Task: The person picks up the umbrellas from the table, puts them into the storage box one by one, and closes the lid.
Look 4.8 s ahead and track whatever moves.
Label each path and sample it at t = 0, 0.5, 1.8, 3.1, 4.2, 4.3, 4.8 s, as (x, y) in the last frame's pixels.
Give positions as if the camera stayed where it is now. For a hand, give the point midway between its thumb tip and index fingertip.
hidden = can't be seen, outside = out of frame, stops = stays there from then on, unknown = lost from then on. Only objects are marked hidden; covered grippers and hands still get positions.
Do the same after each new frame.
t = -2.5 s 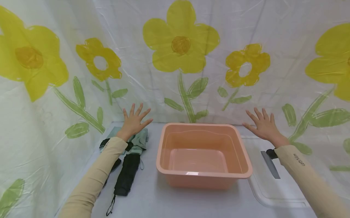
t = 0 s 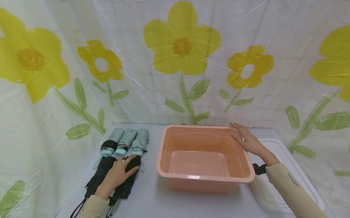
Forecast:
black folded umbrella: (128, 176) (128, 176) (132, 171) (145, 148) (169, 142) (172, 142) (182, 142)
left hand: (134, 161) (134, 168) (135, 160) (142, 135) (169, 129) (172, 129) (182, 128)

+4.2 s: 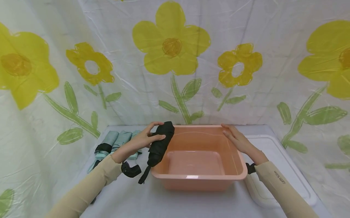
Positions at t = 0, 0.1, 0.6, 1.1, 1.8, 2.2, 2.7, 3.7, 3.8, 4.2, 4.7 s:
black folded umbrella: (161, 144) (164, 143) (174, 142) (184, 143) (195, 146) (201, 147) (207, 151) (218, 158) (219, 158) (219, 159) (219, 162)
left hand: (162, 129) (164, 130) (174, 129) (184, 130) (195, 132) (200, 135) (207, 137) (218, 147) (219, 147) (219, 149) (218, 152)

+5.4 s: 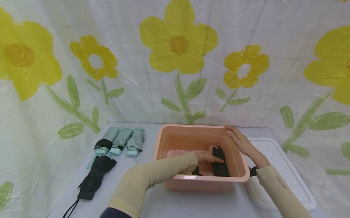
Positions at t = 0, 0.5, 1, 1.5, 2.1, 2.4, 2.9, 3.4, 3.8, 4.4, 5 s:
left hand: (218, 156) (218, 155) (219, 154) (220, 146) (211, 141) (204, 138) (192, 136) (181, 135) (168, 136) (155, 137) (143, 144)

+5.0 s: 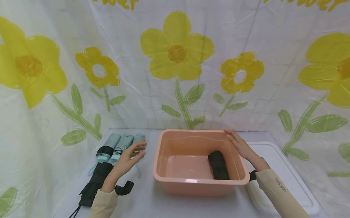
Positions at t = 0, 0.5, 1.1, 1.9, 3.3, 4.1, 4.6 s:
black loosely folded umbrella: (96, 182) (96, 182) (96, 182) (98, 183) (101, 180) (111, 173) (118, 168)
left hand: (144, 148) (129, 152) (115, 160) (105, 174) (105, 171) (115, 162) (121, 158)

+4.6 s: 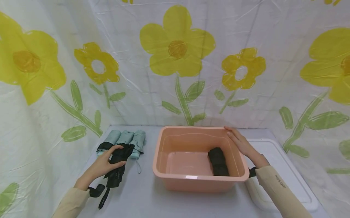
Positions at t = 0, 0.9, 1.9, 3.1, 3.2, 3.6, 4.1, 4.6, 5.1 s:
black loosely folded umbrella: (118, 165) (127, 158) (138, 149) (163, 140) (165, 139) (172, 142) (180, 146) (185, 144) (192, 146)
left hand: (122, 155) (127, 147) (136, 137) (159, 127) (161, 127) (168, 130) (177, 134) (183, 133) (191, 135)

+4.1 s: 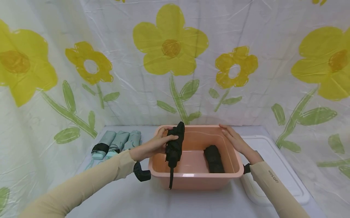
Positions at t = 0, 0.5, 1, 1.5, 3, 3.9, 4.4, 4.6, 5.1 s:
black loosely folded umbrella: (175, 145) (181, 143) (188, 144) (194, 150) (202, 160) stops
left hand: (172, 133) (178, 132) (186, 133) (192, 139) (203, 153) (202, 150) (199, 149) (198, 148) (193, 145)

